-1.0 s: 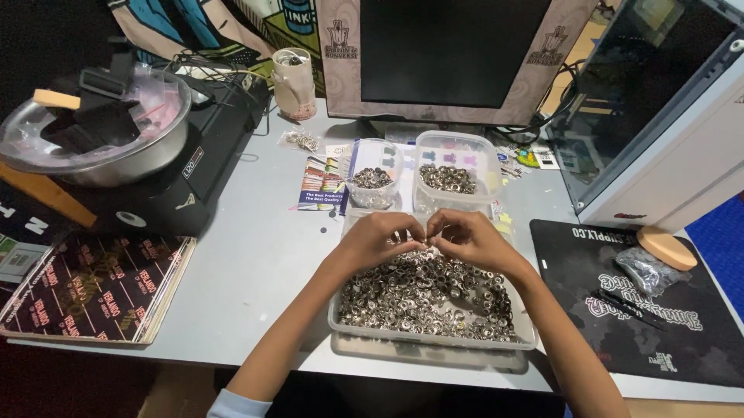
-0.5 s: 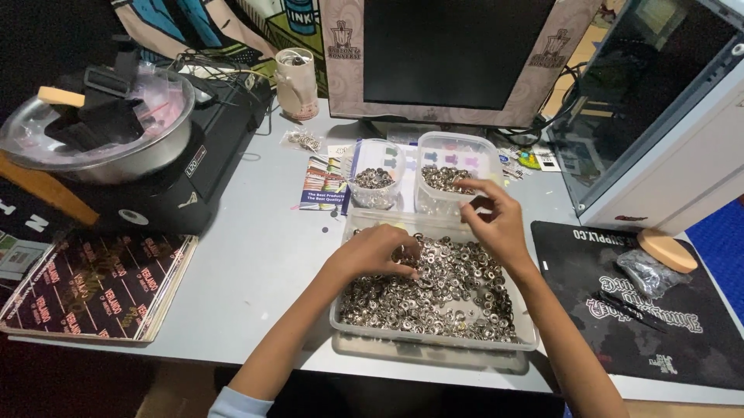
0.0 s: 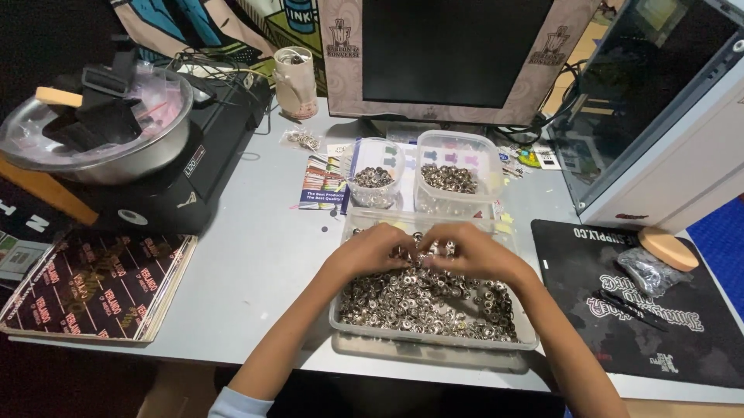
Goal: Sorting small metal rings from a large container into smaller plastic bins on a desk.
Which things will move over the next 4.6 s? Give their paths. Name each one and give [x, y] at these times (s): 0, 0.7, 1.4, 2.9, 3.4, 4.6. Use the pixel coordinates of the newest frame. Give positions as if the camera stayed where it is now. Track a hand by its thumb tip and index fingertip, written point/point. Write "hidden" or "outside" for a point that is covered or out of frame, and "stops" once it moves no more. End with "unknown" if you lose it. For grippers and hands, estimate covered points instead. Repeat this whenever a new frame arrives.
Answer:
small metal ring: [418, 255] [420, 246] [418, 243] [383, 174] hidden hidden
left hand: [405, 268]/[413, 260] [411, 257]/[412, 250] [412, 248]/[418, 240] [373, 192]/[383, 170] [405, 226]/[414, 224] [408, 227]/[403, 224]
right hand: [426, 261]/[416, 252] [429, 250]/[421, 244] [430, 249]/[419, 240] [441, 268]/[434, 258] [442, 263]/[436, 255] [440, 265]/[429, 255]

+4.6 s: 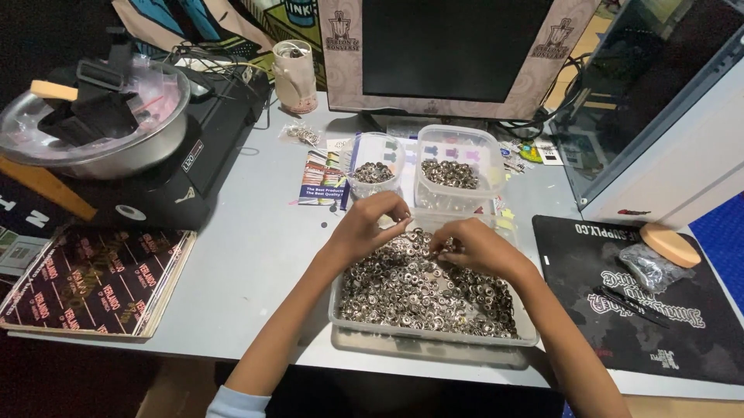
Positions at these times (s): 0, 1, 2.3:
left hand: [408, 223]/[403, 220] [400, 215]/[406, 202] [407, 234]/[412, 229]
right hand: [440, 261]/[429, 252] [441, 255]/[430, 242] [472, 284]/[470, 285]

